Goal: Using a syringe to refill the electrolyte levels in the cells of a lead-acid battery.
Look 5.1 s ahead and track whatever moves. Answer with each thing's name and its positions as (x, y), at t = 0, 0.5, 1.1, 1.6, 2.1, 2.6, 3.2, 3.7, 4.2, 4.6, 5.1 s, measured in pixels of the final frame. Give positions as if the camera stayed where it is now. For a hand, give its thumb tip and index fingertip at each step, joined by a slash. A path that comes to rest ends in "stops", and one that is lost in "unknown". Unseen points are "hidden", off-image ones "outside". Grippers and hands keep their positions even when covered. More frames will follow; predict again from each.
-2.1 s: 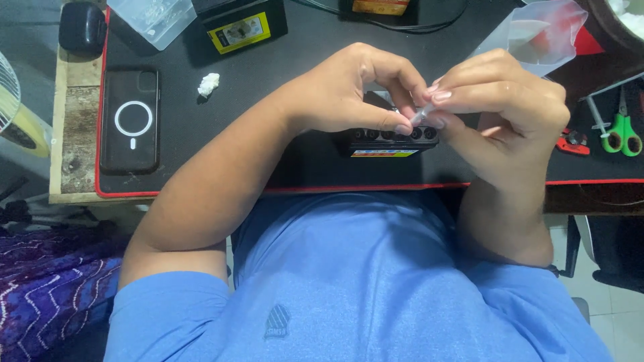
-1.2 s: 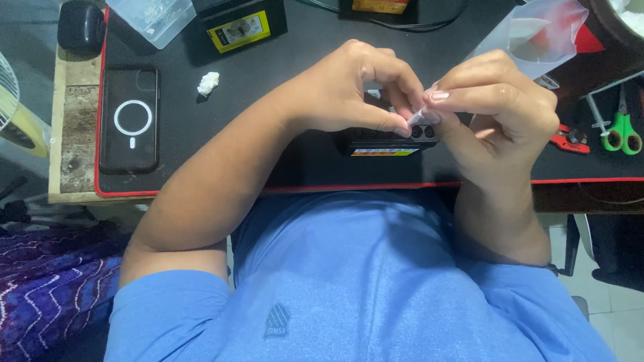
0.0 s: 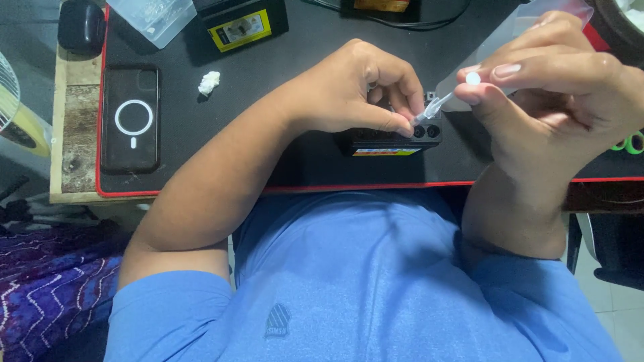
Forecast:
right hand: (452, 68)/(502, 79) (463, 61)/(522, 70) (477, 58)/(540, 53) (477, 52)/(538, 49) (479, 47)/(538, 42) (481, 46)/(535, 44) (486, 49)/(534, 45) (486, 54)/(533, 45) (489, 61)/(531, 43) (407, 126)/(524, 1) (408, 117)/(505, 32)

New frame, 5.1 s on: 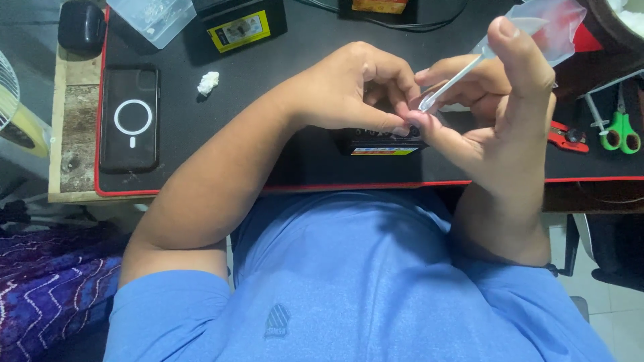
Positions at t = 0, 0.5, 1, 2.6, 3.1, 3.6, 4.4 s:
thin clear syringe with white plunger: (428, 103) (428, 103) (457, 99) hidden hidden hidden (457, 103)
left hand: (411, 132)/(414, 114) (405, 77)/(422, 87) (388, 21)/(416, 57) (376, 46)/(413, 64) stops
right hand: (406, 117)/(499, 32) (408, 111)/(512, 41) (433, 99)/(581, 35) unknown

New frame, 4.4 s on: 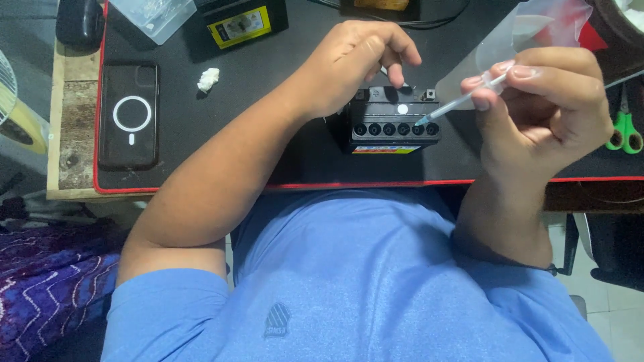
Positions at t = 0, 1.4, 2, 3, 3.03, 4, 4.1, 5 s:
thin clear syringe with white plunger: (461, 101) (427, 113) (428, 111) (425, 111) (425, 111) (438, 105) stops
left hand: (384, 43)/(417, 65) (386, 53)/(419, 65) (394, 116)/(421, 110) (435, 111)/(430, 73) (434, 112)/(429, 73) (435, 114)/(425, 82) stops
right hand: (474, 87)/(517, 80) (423, 99)/(448, 97) (426, 107)/(448, 99) (434, 93)/(448, 99) (435, 93)/(448, 99) (451, 78)/(527, 46) (458, 76)/(535, 43) (498, 50)/(514, 36)

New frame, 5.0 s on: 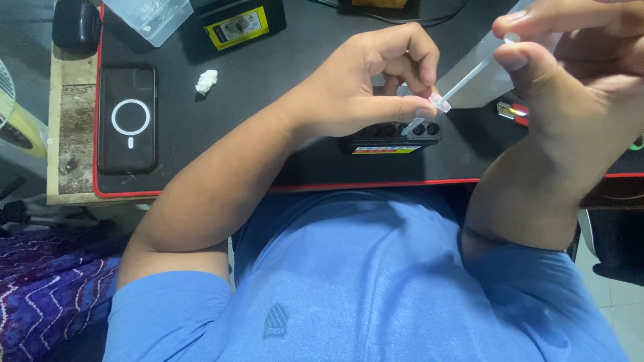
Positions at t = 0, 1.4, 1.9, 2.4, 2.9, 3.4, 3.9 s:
thin clear syringe with white plunger: (441, 103) (442, 103) (441, 103) (441, 102) (440, 102) (441, 101) (455, 94)
left hand: (435, 112)/(423, 83) (435, 113)/(423, 87) (435, 113)/(421, 88) (434, 116)/(424, 86) (432, 115)/(422, 87) (396, 84)/(418, 84) (385, 48)/(415, 58)
right hand: (500, 45)/(517, 31) (497, 50)/(516, 33) (497, 50)/(518, 33) (500, 55)/(534, 25) (463, 98)/(553, 14) (425, 115)/(498, 43) (434, 92)/(559, 10)

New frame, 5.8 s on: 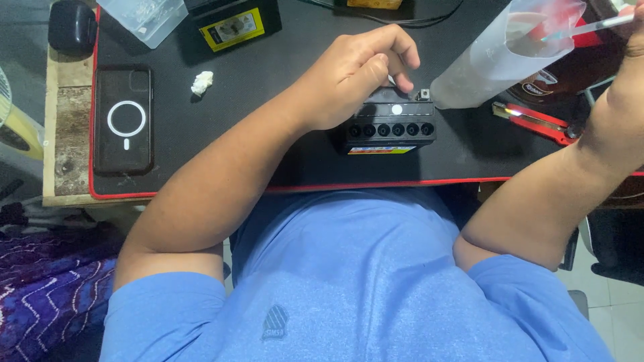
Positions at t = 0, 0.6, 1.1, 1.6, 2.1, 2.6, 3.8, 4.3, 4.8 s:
thin clear syringe with white plunger: hidden hidden (582, 80) (462, 97) (431, 104) (420, 108) (430, 104) (432, 104) (435, 101)
left hand: (387, 64)/(412, 69) (387, 64)/(412, 69) (390, 63)/(414, 68) (386, 62)/(414, 68) (387, 65)/(415, 68) (387, 64)/(414, 70) (420, 123)/(429, 112) (420, 122)/(426, 114) (420, 125)/(426, 117)

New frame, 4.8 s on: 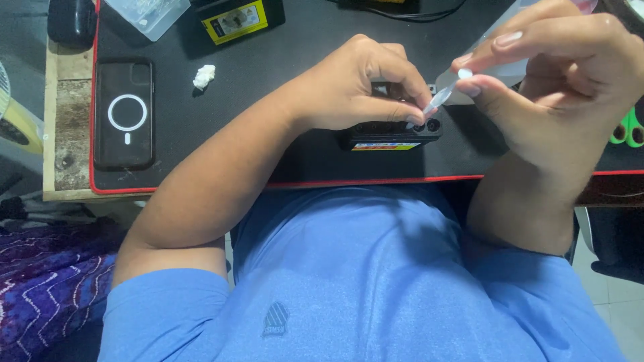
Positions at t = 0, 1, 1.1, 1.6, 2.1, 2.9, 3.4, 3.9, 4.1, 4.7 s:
left hand: (423, 122)/(430, 114) (423, 120)/(430, 115) (424, 120)/(429, 115) (422, 118)/(427, 112) (409, 109)/(420, 113) (398, 96)/(427, 101) (396, 100)/(425, 103) (387, 101)/(428, 104) stops
right hand: (447, 70)/(505, 50) (496, 41)/(516, 31) (499, 39)/(518, 28) (500, 47)/(535, 28) (426, 106)/(491, 18) (431, 97)/(479, 37) (428, 95)/(478, 38) (428, 98)/(476, 38) (428, 97)/(475, 31) (431, 101)/(485, 22)

